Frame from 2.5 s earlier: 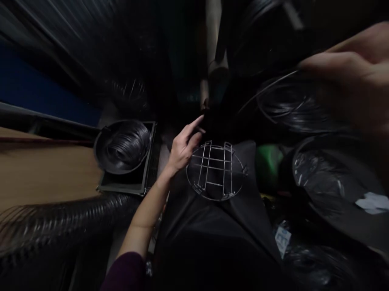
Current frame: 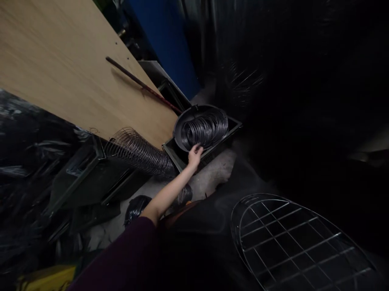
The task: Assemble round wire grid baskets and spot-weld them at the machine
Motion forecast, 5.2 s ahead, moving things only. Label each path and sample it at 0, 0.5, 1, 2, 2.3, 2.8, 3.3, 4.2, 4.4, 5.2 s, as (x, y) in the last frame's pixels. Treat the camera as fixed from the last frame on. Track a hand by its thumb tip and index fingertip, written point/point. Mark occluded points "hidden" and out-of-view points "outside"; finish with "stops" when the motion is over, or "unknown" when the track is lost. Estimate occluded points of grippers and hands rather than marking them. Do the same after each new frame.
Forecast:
round wire grid basket: hidden (273, 234) (294, 246) (293, 244) (291, 242) (290, 229) (304, 230) stops
left hand: (205, 148)/(204, 144) (259, 152)/(252, 150) (175, 132)/(171, 134) (295, 204)/(310, 206) (306, 210)/(322, 210) (284, 192)/(294, 188) (288, 196)/(293, 190) (278, 193)/(285, 183) (288, 198)/(298, 191) (289, 198)/(295, 191)

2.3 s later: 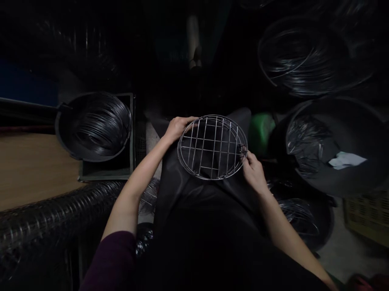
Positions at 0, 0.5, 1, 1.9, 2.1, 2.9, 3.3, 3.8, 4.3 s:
round wire grid basket: (212, 147) (207, 141) (210, 136) (211, 137) (210, 138) (210, 137) (212, 134) (184, 144) (187, 126)
left hand: (196, 126)/(200, 120) (183, 127)/(185, 120) (186, 127)/(186, 121) (178, 131)/(178, 121) (184, 129)/(185, 120) (185, 128)/(185, 121) (185, 127)/(185, 121) (196, 122)/(193, 112) (203, 136)/(234, 107)
right hand: (242, 153)/(238, 145) (234, 142)/(230, 137) (231, 165)/(231, 150) (243, 145)/(239, 136) (237, 141)/(237, 131) (232, 163)/(234, 146) (216, 167)/(234, 147) (297, 128)/(301, 130) (302, 125)/(309, 124)

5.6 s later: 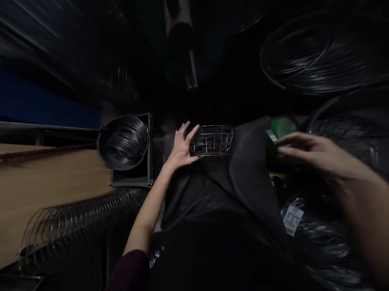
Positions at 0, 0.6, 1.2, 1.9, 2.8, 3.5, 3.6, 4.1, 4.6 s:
round wire grid basket: (212, 141) (204, 126) (200, 110) (196, 101) (190, 92) (188, 98) (188, 106) (195, 114) (198, 111)
left hand: (205, 158)/(198, 126) (194, 141)/(192, 115) (192, 128)/(186, 100) (188, 119)/(182, 90) (187, 100)/(171, 65) (176, 116)/(156, 96) (176, 122)/(155, 100) (191, 129)/(185, 108) (194, 125)/(187, 104)

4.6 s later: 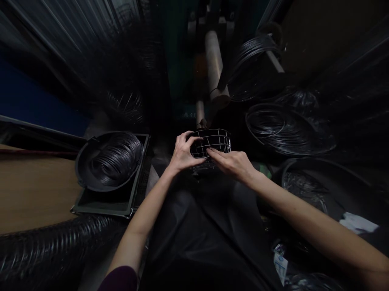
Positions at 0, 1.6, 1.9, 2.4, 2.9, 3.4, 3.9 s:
round wire grid basket: (209, 147) (204, 138) (204, 136) (202, 130) (196, 121) (196, 122) (203, 134)
left hand: (203, 158)/(201, 140) (203, 144)/(198, 124) (202, 138)/(197, 118) (194, 140)/(180, 107) (186, 143)/(171, 115) (185, 144)/(171, 116) (186, 149)/(166, 122)
right hand: (216, 157)/(207, 150) (216, 139)/(215, 138) (215, 133)/(216, 132) (273, 148)/(269, 149) (293, 188)/(296, 191) (316, 188)/(313, 185) unknown

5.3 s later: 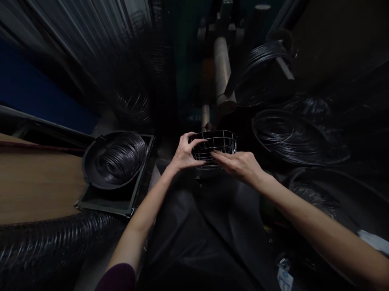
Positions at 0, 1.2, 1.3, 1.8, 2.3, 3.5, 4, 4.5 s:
round wire grid basket: (214, 149) (209, 142) (208, 141) (208, 136) (204, 135) (214, 157) (213, 147) (213, 144)
left hand: (205, 161)/(206, 140) (204, 148)/(203, 128) (204, 146)/(203, 127) (204, 136)/(200, 115) (193, 153)/(176, 126) (200, 169)/(206, 149) (200, 160)/(204, 140) (200, 154)/(206, 135)
right hand: (220, 158)/(210, 153) (220, 144)/(221, 142) (220, 140)/(222, 140) (226, 129)/(229, 129) (241, 193)/(238, 199) (215, 164)/(214, 161) (217, 157)/(209, 151) (218, 151)/(210, 146)

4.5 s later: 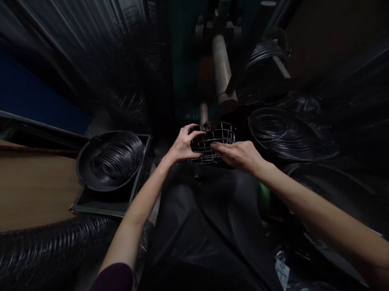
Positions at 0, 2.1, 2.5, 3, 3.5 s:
round wire grid basket: (213, 143) (200, 127) (202, 127) (202, 130) (215, 158)
left hand: (200, 154)/(205, 135) (191, 147)/(176, 121) (194, 149)/(178, 120) (191, 149)/(174, 124) (205, 169)/(194, 137)
right hand: (218, 151)/(210, 145) (286, 194)/(291, 196) (295, 185)/(293, 184) unknown

